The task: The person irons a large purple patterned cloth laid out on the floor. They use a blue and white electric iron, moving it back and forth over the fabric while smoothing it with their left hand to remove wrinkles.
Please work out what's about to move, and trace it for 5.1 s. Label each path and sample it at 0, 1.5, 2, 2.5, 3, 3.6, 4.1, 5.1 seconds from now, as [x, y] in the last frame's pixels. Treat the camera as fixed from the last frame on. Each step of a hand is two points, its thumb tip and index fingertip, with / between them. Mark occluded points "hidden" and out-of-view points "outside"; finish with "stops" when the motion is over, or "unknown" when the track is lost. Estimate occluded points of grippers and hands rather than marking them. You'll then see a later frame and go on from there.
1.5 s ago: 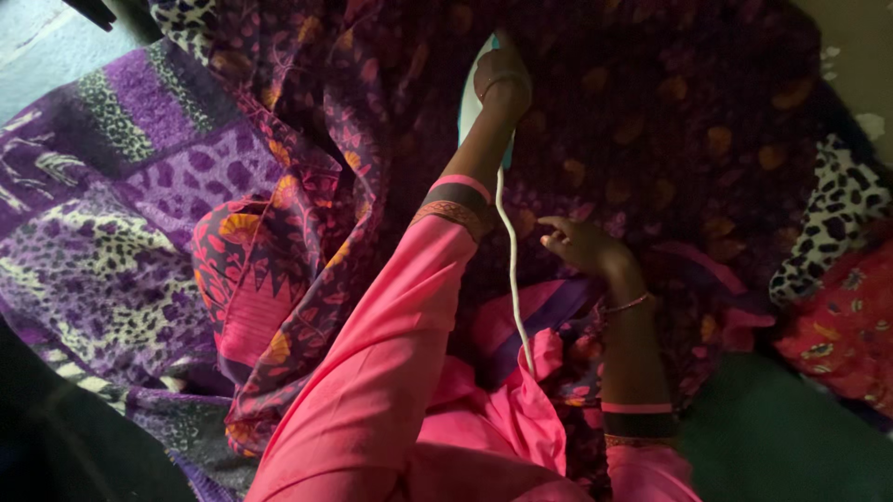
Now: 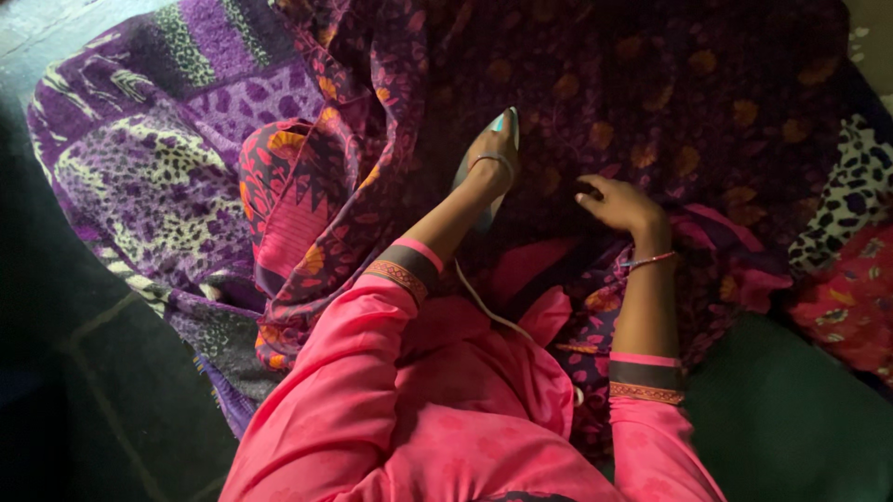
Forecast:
blue and white electric iron: [487, 167] [531, 56] [517, 95] [498, 160] [515, 127] [545, 69] [533, 88] [508, 135]
left hand: [510, 155]/[503, 106] [578, 67]/outside [545, 71]/[537, 29] [517, 147]/[515, 103] [536, 109]/[536, 64] [581, 44]/[566, 9] [576, 58]/[552, 19] [530, 119]/[521, 71]
right hand: [579, 198]/[582, 178] [578, 187]/[576, 170] [577, 181]/[584, 163] [587, 186]/[590, 167] [602, 196]/[593, 174] [578, 175]/[579, 158] [578, 175]/[582, 160] [585, 179]/[586, 152]

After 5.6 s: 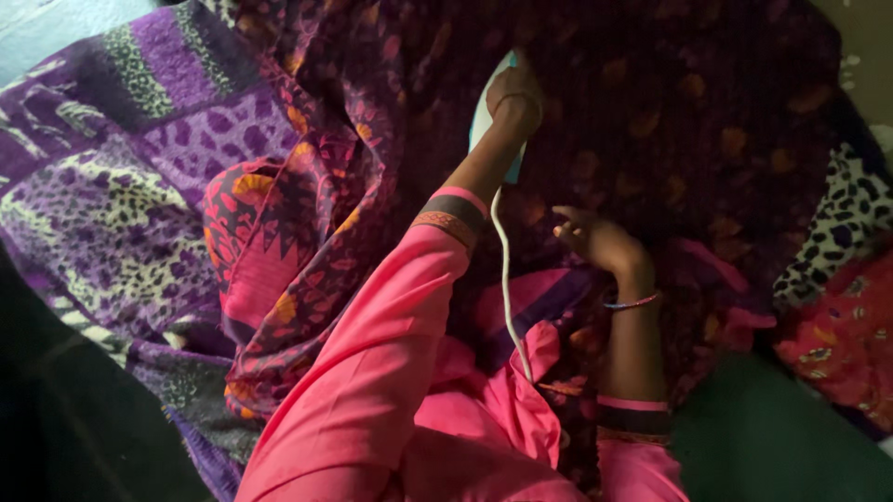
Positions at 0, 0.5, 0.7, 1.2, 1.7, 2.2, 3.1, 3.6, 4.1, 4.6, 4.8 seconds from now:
blue and white electric iron: [501, 116] [505, 88] [499, 100] [482, 159] [473, 209] [474, 181] [489, 157] [488, 197] [492, 124] [491, 157] [488, 200]
left hand: [528, 89]/[512, 45] [539, 62]/[509, 15] [525, 68]/[512, 33] [508, 139]/[490, 99] [467, 198]/[492, 160] [402, 188]/[424, 161] [392, 181]/[402, 162] [416, 196]/[432, 190] [409, 192]/[416, 180] [400, 178]/[416, 172] [411, 181]/[413, 152]
right hand: [559, 234]/[560, 210] [550, 229]/[551, 207] [550, 229]/[551, 205] [545, 218]/[552, 191] [482, 204]/[520, 169] [470, 162]/[502, 123] [488, 140]/[498, 93] [486, 189]/[500, 146] [496, 113]/[512, 71] [493, 146]/[504, 103] [487, 195]/[502, 155]

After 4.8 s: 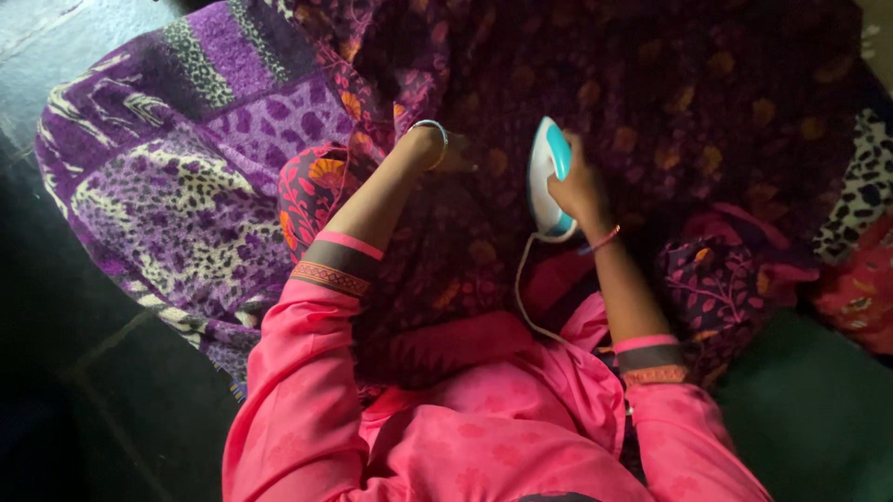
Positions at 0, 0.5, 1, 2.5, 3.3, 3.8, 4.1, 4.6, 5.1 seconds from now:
blue and white electric iron: [554, 180] [560, 165] [573, 94] [594, 120] [598, 142] [608, 158] [612, 118] [627, 83] [638, 140]
left hand: [473, 170]/[470, 144] [482, 175]/[475, 153] [481, 173]/[472, 147] [485, 174]/[487, 163] [469, 155]/[463, 135] [470, 160]/[457, 128] [477, 167]/[464, 147] [468, 155]/[465, 148] [474, 152]/[470, 135]
right hand: [554, 175]/[567, 136] [566, 154]/[581, 119] [579, 75]/[598, 33] [601, 105]/[619, 62] [604, 127]/[615, 83] [614, 147]/[631, 102] [619, 107]/[641, 61] [639, 67]/[660, 26] [644, 129]/[665, 87]

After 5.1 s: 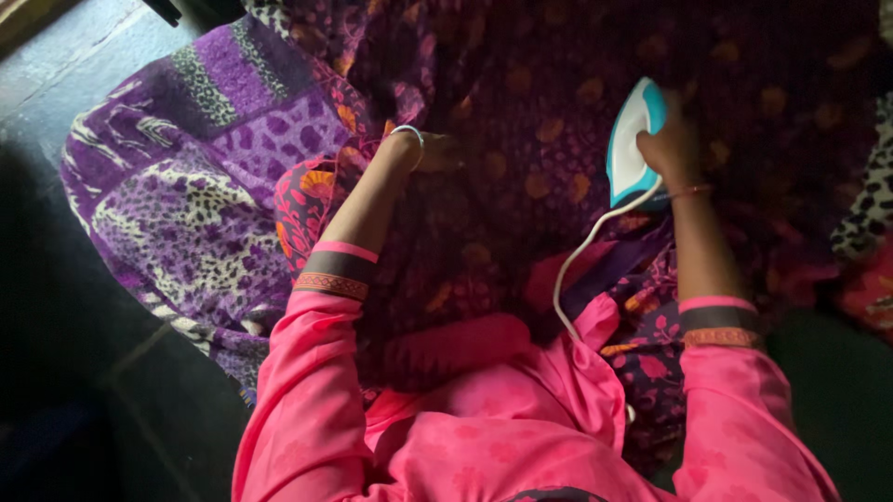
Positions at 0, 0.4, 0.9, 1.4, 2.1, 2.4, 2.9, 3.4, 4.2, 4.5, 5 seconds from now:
blue and white electric iron: [638, 146] [650, 174] [660, 126] [672, 106] [680, 164] [677, 163] [551, 174] [564, 181] [525, 159] [535, 125] [550, 69]
left hand: [466, 168]/[462, 150] [465, 181]/[456, 151] [466, 182]/[465, 167] [471, 182]/[464, 172] [466, 175]/[459, 158] [489, 161]/[476, 140] [508, 164]/[510, 149] [615, 171]/[580, 121] [532, 154]/[517, 97] [559, 126]/[548, 61] [573, 61]/outside
right hand: [644, 134]/[664, 89] [657, 166]/[677, 124] [672, 114]/[700, 70] [687, 88]/[725, 41] [693, 157]/[726, 121] [685, 143]/[723, 116] [563, 177]/[582, 130] [692, 134]/[706, 107] [690, 142]/[712, 112] [675, 150]/[683, 125] [654, 165]/[656, 138]

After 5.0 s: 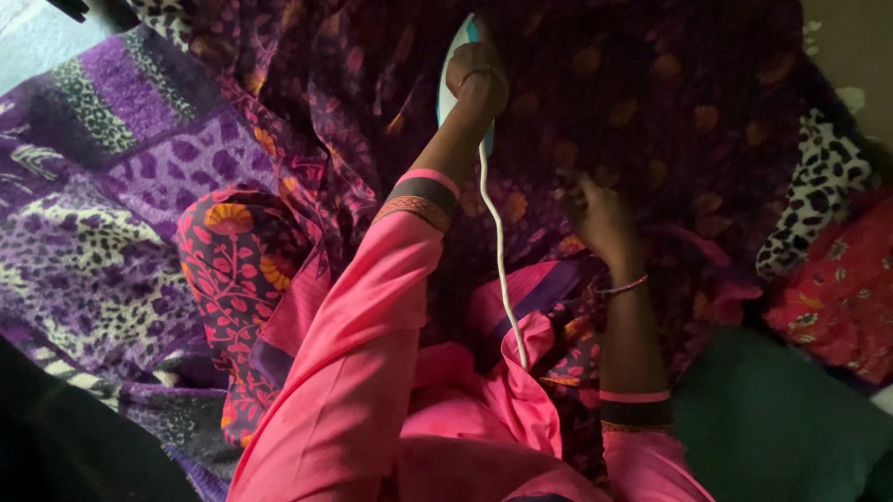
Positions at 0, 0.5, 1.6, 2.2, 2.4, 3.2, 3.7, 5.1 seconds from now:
blue and white electric iron: [466, 86] [462, 98] [457, 167] [471, 78] [471, 74] [459, 141] [456, 197] [454, 86]
left hand: [488, 79]/[469, 12] [483, 91]/[467, 27] [480, 155]/[464, 100] [492, 64]/[469, 7] [493, 62]/[466, 2] [481, 130]/[459, 74] [470, 191]/[455, 136] [476, 68]/[445, 15]
right hand: [560, 198]/[561, 170] [557, 189]/[572, 181] [556, 206]/[562, 179] [540, 208]/[543, 184] [540, 207]/[543, 184] [544, 215]/[552, 189] [546, 216]/[549, 192] [539, 211]/[538, 188]

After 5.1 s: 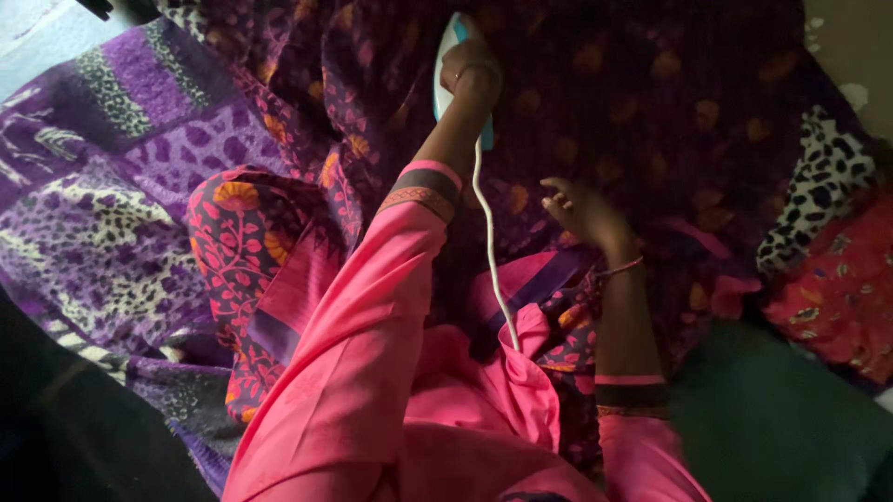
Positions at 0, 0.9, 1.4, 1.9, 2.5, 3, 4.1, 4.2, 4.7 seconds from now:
blue and white electric iron: [463, 82] [455, 184] [435, 79] [439, 58] [444, 141] [451, 191] [461, 59] [462, 60] [456, 110]
left hand: [485, 66]/[456, 14] [468, 176]/[459, 123] [451, 62]/[423, 9] [457, 50]/outside [466, 137]/[445, 78] [473, 184]/[461, 125] [483, 51]/outside [484, 53]/outside [481, 110]/[454, 42]

